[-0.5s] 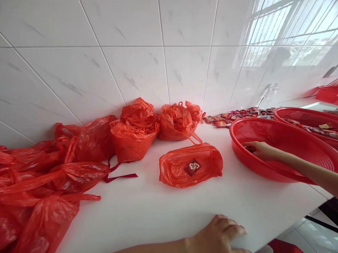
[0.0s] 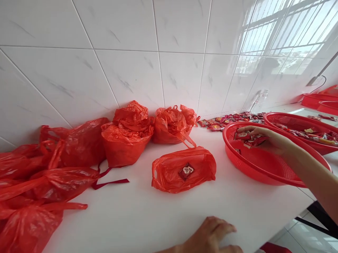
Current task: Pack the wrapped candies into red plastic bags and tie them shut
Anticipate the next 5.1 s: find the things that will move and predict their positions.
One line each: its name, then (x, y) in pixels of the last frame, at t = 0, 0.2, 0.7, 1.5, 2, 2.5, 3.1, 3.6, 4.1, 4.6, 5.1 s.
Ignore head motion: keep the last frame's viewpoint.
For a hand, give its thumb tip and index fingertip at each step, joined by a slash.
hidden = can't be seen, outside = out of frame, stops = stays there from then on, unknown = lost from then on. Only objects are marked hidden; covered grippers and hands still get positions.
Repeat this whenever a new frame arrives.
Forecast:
handful of wrapped candies: (252, 139) (221, 150) (187, 171) (184, 170) (183, 174) (183, 175) (183, 176) (181, 172) (180, 172) (179, 172) (178, 169)
left hand: outside/(238, 246) (213, 215)/(210, 192) (203, 201)/(203, 195) (184, 168)/(184, 160) (182, 168)/(183, 170) (181, 167)/(183, 175) (181, 168)/(184, 171) (175, 164)/(177, 168) (175, 164)/(177, 171) (174, 163)/(176, 168) (173, 162)/(175, 164)
right hand: (249, 134)/(238, 132) (218, 146)/(212, 143) (190, 160)/(186, 156) (189, 167)/(183, 153) (185, 168)/(184, 169) (185, 168)/(186, 172) (186, 168)/(184, 170) (191, 173)/(182, 162) (193, 161)/(187, 155) (184, 180)/(179, 166) (188, 165)/(183, 169)

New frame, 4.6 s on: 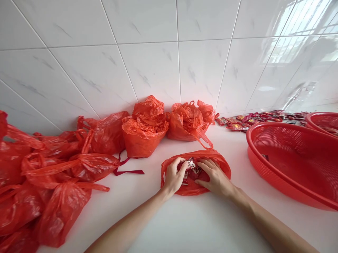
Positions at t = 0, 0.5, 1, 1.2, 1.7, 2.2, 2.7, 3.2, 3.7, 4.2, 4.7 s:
handful of wrapped candies: (192, 171) (190, 168) (196, 168) (195, 167) (193, 171) (196, 171) (194, 179) stops
red candy with white-edged wrapper: hidden hidden hidden hidden hidden hidden (197, 165) (198, 165) (201, 172) stops
left hand: (187, 161)/(189, 166) (186, 160)/(188, 162) (187, 165)/(191, 162) (183, 167)/(190, 161) (189, 168)/(189, 159) (195, 175)/(198, 163) (193, 166)/(193, 156) (196, 165)/(192, 155) (201, 171)/(203, 172) (198, 168)/(201, 168) (200, 167)/(201, 167)
right hand: (196, 179)/(192, 164) (202, 165)/(197, 168) (207, 156)/(210, 169) (208, 157)/(206, 166) (201, 168)/(198, 166) (204, 166)/(202, 158) (200, 172)/(200, 159) (201, 167)/(201, 157) (204, 164)/(200, 163) (203, 166)/(203, 167) (205, 164)/(207, 168)

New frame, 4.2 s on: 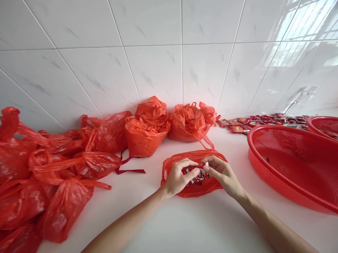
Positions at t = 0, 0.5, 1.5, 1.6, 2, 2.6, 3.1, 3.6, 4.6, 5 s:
handful of wrapped candies: (196, 178) (196, 178) (196, 178) (196, 178) (196, 178) (196, 178) (196, 178) (196, 178) (196, 168) (197, 167)
red candy with white-edged wrapper: (198, 174) (201, 173) (203, 166) (202, 164) (199, 160) (200, 163) (200, 170) (205, 164) hidden hidden
left hand: (199, 168)/(202, 168) (201, 168)/(202, 167) (203, 167)/(203, 174) (201, 164)/(201, 173) (199, 161)/(196, 173) (199, 165)/(198, 176) (199, 165)/(190, 177) (187, 159)/(192, 159) (188, 166)/(192, 159) (188, 167)/(191, 158)
right hand: (204, 166)/(204, 167) (206, 164)/(208, 169) (210, 159)/(209, 161) (210, 158)/(207, 161) (206, 161)/(210, 175) (207, 164)/(209, 176) (203, 170)/(207, 177) (208, 159)/(206, 168) (201, 180)/(193, 163) (201, 181)/(194, 163)

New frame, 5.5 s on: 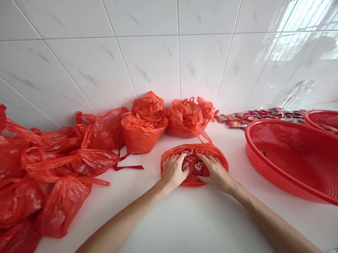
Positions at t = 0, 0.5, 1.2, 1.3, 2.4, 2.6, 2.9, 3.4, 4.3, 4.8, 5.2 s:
handful of wrapped candies: (193, 162) (193, 159) (196, 154) stops
left hand: (186, 165)/(187, 155) (189, 162)/(193, 154) (196, 163)/(194, 155) (196, 163)/(193, 155) (192, 158)/(191, 149) (194, 159)/(192, 152) (193, 159)/(191, 154) (194, 157)/(194, 158) (186, 167)/(192, 156) (181, 165)/(188, 158) (160, 164)/(166, 157)
right hand: (199, 176)/(194, 155) (197, 165)/(197, 152) (202, 158)/(203, 164) (202, 158)/(203, 164) (202, 161)/(203, 155) (202, 162)/(204, 156) (201, 162)/(204, 158) (201, 161)/(201, 157) (203, 162)/(199, 156) (211, 158)/(209, 149) (221, 158)/(212, 143)

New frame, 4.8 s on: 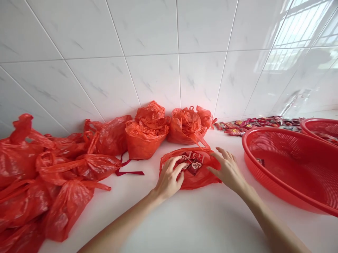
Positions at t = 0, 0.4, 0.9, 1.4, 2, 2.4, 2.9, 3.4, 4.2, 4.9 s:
red plastic bag: (191, 169) (190, 167) (181, 192) hidden (125, 207) hidden (143, 182) (140, 178) (158, 165) (146, 177)
left hand: (180, 171)/(188, 164) (160, 170)/(166, 163) (158, 123)/(157, 117) (177, 121)/(177, 107) (153, 129)/(155, 121) (152, 133)/(154, 125) (171, 131)/(174, 126) (163, 128)/(164, 117) (150, 135)/(149, 139) (175, 136)/(179, 136)
right hand: (210, 164)/(208, 156) (219, 165)/(211, 150) (222, 126)/(222, 122) (201, 120)/(195, 107) (193, 161)/(187, 157) (188, 135)/(188, 137) (177, 146)/(178, 135) (183, 135)/(181, 144) (193, 126)/(193, 134) (176, 146)/(182, 156)

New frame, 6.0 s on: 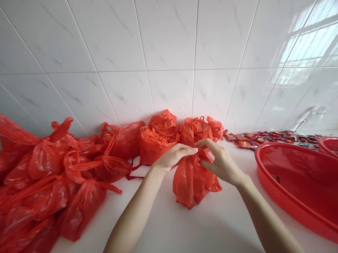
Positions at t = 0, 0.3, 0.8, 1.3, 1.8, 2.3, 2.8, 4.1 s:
red plastic bag: (194, 179) (189, 174) (190, 172) (191, 178) (191, 176) (196, 178) (188, 179) hidden
left hand: (199, 149)/(192, 162) (194, 141)/(196, 151) (191, 148)/(193, 146) (182, 150)/(180, 146) (184, 148)/(187, 144) (197, 146)/(195, 153) (194, 142)/(193, 146) unknown
right hand: (202, 159)/(196, 149) (200, 153)/(194, 150) (200, 155)/(197, 155) (210, 179)/(203, 179) (206, 158)/(203, 161) (186, 170)/(184, 152) (184, 174)/(182, 167) (216, 159)/(211, 157)

